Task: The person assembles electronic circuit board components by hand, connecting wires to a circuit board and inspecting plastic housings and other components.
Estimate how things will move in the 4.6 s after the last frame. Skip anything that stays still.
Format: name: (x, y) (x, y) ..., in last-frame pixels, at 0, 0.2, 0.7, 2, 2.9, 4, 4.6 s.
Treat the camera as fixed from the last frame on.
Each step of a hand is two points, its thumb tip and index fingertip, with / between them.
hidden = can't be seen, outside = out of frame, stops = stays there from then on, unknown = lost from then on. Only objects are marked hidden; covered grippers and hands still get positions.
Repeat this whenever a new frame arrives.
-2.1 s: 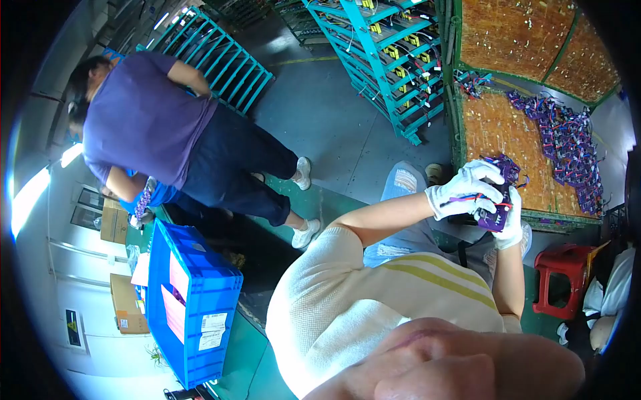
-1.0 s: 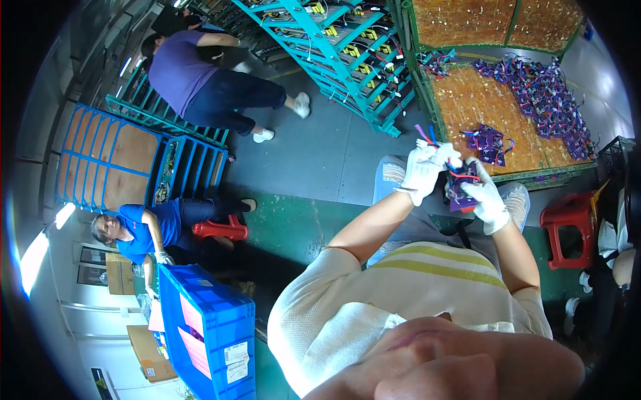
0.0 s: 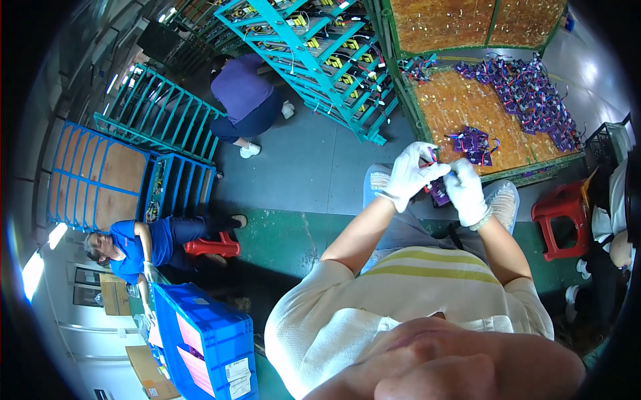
purple circuit board with wires: (439, 190) (442, 180) (447, 161) (438, 222) (447, 179) (469, 174) (529, 183)
left hand: (444, 169)/(435, 155) (429, 163)/(430, 146) (390, 133)/(402, 138) (457, 211)/(461, 193) (442, 152)/(458, 161) (458, 151)/(471, 155) (509, 195)/(525, 193)
right hand: (450, 175)/(452, 168) (461, 168)/(463, 163) (501, 147)/(489, 157) (447, 171)/(432, 164) (459, 170)/(467, 161) (477, 181)/(485, 170) (535, 193)/(535, 187)

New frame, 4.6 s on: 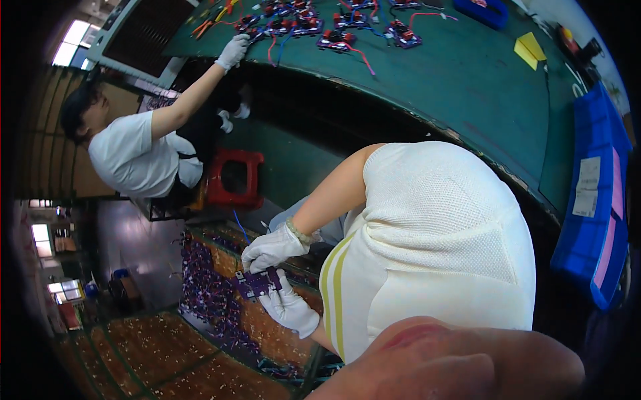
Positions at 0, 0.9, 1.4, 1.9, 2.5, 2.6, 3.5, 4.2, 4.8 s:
purple circuit board with wires: (257, 283) (243, 262) (245, 246) (244, 259) (250, 260) (251, 262) (249, 265) (252, 261) (278, 284)
smartphone in a pale case: hidden hidden hidden outside outside outside (492, 40) (483, 32) (483, 32)
purple circuit board with red capacitors: (403, 35) (403, 35) (403, 35) (403, 35) (403, 35) (403, 35) (403, 35) (403, 35) (372, 84)
left hand: (281, 283)/(265, 277) (261, 263)/(253, 260) (259, 249)/(252, 247) (251, 268)/(249, 260) (274, 259)/(262, 259) (273, 260)/(260, 262) (254, 270)/(254, 263) (258, 268)/(255, 262) (281, 293)/(273, 282)
right hand: (256, 275)/(253, 274) outside outside/(443, 3) outside outside outside (480, 32)/(469, 30) outside/(440, 6) (330, 50)/(341, 47)

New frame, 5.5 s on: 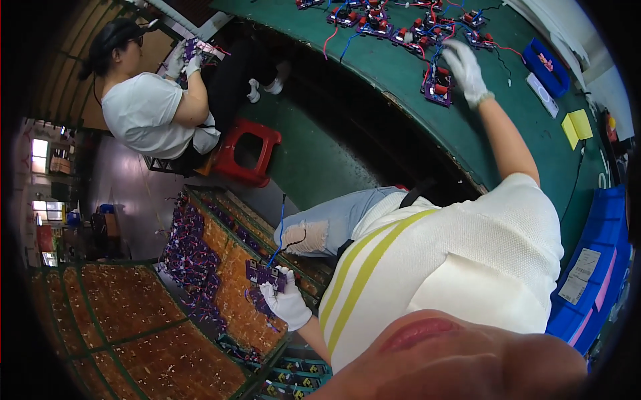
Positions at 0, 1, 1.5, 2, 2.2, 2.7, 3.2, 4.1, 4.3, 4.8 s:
purple circuit board with wires: (265, 275) (269, 279) (270, 271) (261, 257) (261, 267) (262, 291) (271, 309) (283, 291) (293, 294) (301, 299)
purple circuit board with red capacitors: (438, 85) (389, 24) (376, 13) hidden hidden hidden hidden hidden hidden hidden
left hand: (267, 285)/(265, 273) (273, 290)/(269, 279) (272, 283)/(268, 271) (272, 265)/(265, 257) (269, 277)/(255, 263) (265, 317)/(258, 300) (262, 313)/(248, 307) (286, 285)/(276, 277) (297, 275)/(285, 273) (291, 302)/(285, 280)
right hand: (445, 57)/(446, 43) (375, 36)/(392, 10) (367, 27)/outside (299, 48)/(301, 25) (277, 212)/(233, 195) (275, 286)/(250, 282) (268, 275)/(232, 290) (256, 300)/(226, 272) (245, 285)/(247, 289) (260, 296)/(271, 304)

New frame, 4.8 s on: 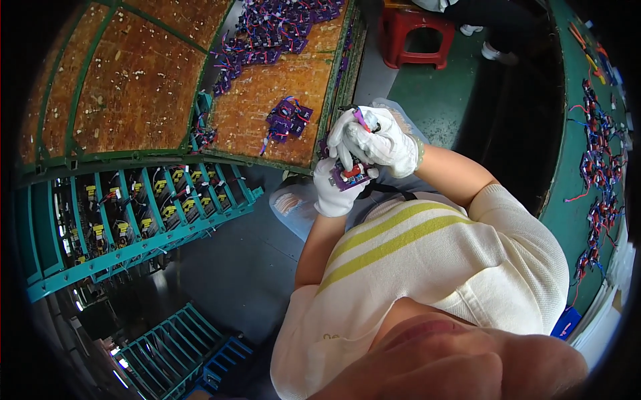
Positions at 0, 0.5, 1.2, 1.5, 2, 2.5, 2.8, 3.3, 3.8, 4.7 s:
purple circuit board with wires: (351, 172) (401, 131) (575, 62) hidden hidden hidden hidden hidden hidden hidden
purple circuit board with wires: hidden hidden hidden hidden (294, 123) (310, 111) (308, 117) (352, 137) (320, 143) (308, 144)
purple circuit board with wires: hidden hidden hidden hidden (275, 132) (271, 139) (265, 151) (260, 147) (259, 121) (261, 121)
left hand: (328, 157)/(350, 139) (353, 131)/(376, 125) (353, 134)/(371, 134) (346, 141)/(362, 140) (302, 171)/(313, 157) (312, 133)/(293, 133) (299, 141)/(291, 138) (273, 136)/(267, 122) (272, 126)/(269, 124) (309, 160)/(306, 132)
right hand: (349, 127)/(338, 143) (422, 91)/(417, 93) (589, 69)/(587, 68) (569, 51)/(573, 52) (316, 100)/(310, 89) (298, 76)/(297, 81) (313, 81)/(312, 86) (361, 99)/(361, 107) (338, 107)/(338, 114) (344, 134)/(342, 150)

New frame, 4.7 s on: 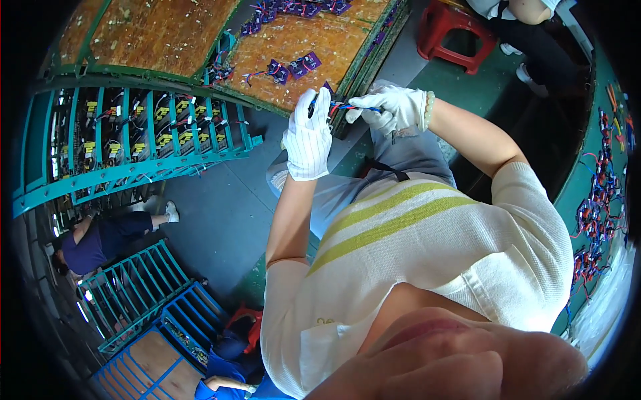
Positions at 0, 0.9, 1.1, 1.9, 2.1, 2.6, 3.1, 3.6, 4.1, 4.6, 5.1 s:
purple circuit board with wires: (324, 103) (304, 103) (312, 113) (300, 143) (313, 140) (334, 158) (334, 142) (325, 122) (336, 132) (338, 153) (338, 167)
left hand: (320, 120)/(325, 92) (301, 115)/(298, 108) (308, 123)/(314, 106) (298, 112)/(297, 131) (275, 122)/(297, 126) (300, 106)/(322, 142) (346, 124)/(342, 99) (347, 112)/(309, 94) (361, 119)/(348, 106) (356, 130)/(358, 131) (331, 126)/(341, 151)
right hand: (363, 103)/(356, 117) (351, 137)/(348, 148) (354, 121)/(351, 120) (325, 142)/(310, 117) (324, 119)/(322, 116) (317, 91)/(313, 91) (328, 114)/(315, 110) (332, 65)/(315, 83) (316, 93)/(317, 107) (311, 67)/(298, 95) (309, 79)/(289, 83)

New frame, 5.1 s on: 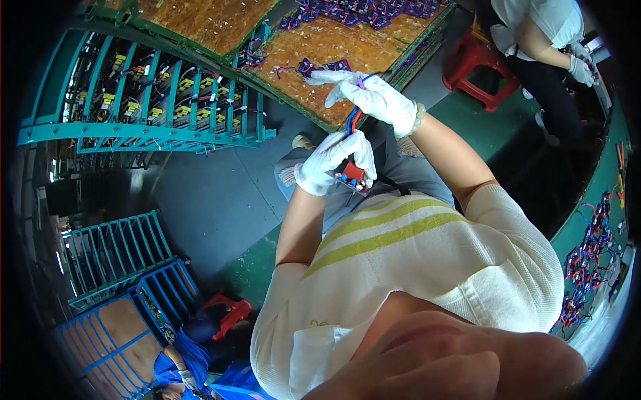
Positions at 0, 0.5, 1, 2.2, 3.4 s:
purple circuit board with wires: (354, 175) (335, 121) (327, 109) (329, 101) (302, 114)
left hand: (356, 134)/(359, 160) (312, 109)/(330, 103) (321, 115)/(318, 111) (312, 112)/(308, 102) (282, 123)/(306, 110)
right hand: (345, 84)/(323, 83) (341, 116)/(345, 102) (343, 115)/(341, 100) (348, 125)/(350, 107) (361, 139)/(364, 127)

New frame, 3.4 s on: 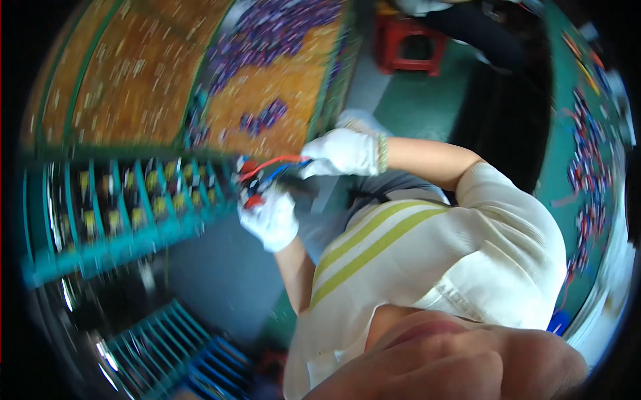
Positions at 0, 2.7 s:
purple circuit board with wires: (250, 124) (329, 188)
left hand: (239, 198)/(252, 177) (338, 187)/(331, 180)
right hand: (311, 179)/(310, 166) (327, 157)/(317, 159)

